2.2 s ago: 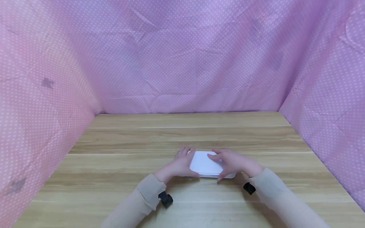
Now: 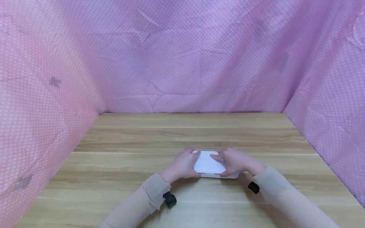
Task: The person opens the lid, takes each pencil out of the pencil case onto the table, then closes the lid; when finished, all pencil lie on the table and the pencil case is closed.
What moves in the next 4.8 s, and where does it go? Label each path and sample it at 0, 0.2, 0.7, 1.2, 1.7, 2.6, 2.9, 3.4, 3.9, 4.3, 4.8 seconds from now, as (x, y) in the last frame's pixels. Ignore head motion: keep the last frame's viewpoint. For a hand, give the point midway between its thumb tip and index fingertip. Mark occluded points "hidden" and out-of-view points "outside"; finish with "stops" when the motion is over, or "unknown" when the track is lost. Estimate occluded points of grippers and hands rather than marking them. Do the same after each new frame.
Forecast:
white plastic pencil case: (209, 164) (209, 164) (209, 163) (209, 159) (209, 157) stops
left hand: (200, 165) (199, 165) (192, 158) (192, 159) (190, 162) stops
right hand: (215, 168) (217, 167) (220, 159) (219, 136) (213, 140) (207, 146) (202, 152) (200, 163) (203, 166) stops

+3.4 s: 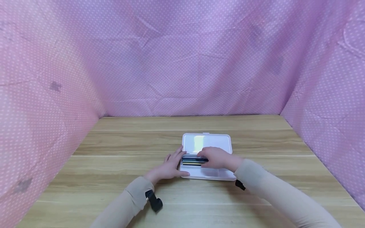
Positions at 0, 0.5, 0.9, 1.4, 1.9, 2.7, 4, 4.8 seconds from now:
gray-green pencil: hidden hidden hidden hidden hidden (206, 157) (222, 151) (244, 145)
right hand: (199, 164) (202, 168) (203, 167) (203, 166) (203, 164) (203, 164) (216, 150) (238, 142)

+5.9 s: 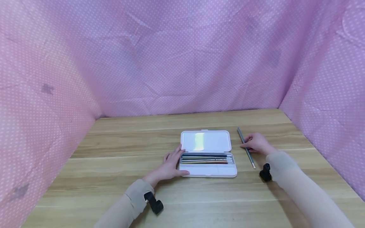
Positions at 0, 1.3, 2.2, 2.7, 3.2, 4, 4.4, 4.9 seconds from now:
right hand: (242, 147) (242, 147) (215, 134) (198, 154) (200, 164) (200, 165) (201, 164) (200, 158)

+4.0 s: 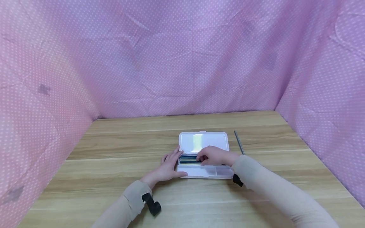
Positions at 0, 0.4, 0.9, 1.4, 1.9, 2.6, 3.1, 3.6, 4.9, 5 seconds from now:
black and yellow striped pencil: hidden (203, 158) (204, 157) (205, 147) (212, 145) (230, 145) (244, 144) (249, 147) (247, 151) (247, 150)
right hand: (198, 165) (199, 164) (197, 158) (199, 146) (206, 142) (224, 142) (239, 140) (245, 143) (245, 148) (245, 148)

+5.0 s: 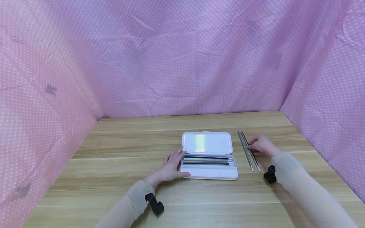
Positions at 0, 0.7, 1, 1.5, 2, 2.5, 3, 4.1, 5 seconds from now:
right hand: (249, 149) (248, 148) (248, 148) (247, 148) (247, 146) (237, 138) (212, 146) (205, 161) (205, 163)

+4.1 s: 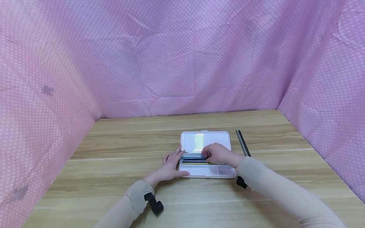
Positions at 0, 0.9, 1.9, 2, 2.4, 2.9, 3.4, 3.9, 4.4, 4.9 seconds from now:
dark blue pencil: hidden (205, 159) (206, 153) (207, 150) (211, 139) (222, 135) (239, 136) (252, 140) (255, 145) (254, 148)
right hand: (204, 160) (203, 162) (203, 156) (203, 152) (207, 135) (218, 133) (234, 133) (250, 136) (253, 142) (252, 147)

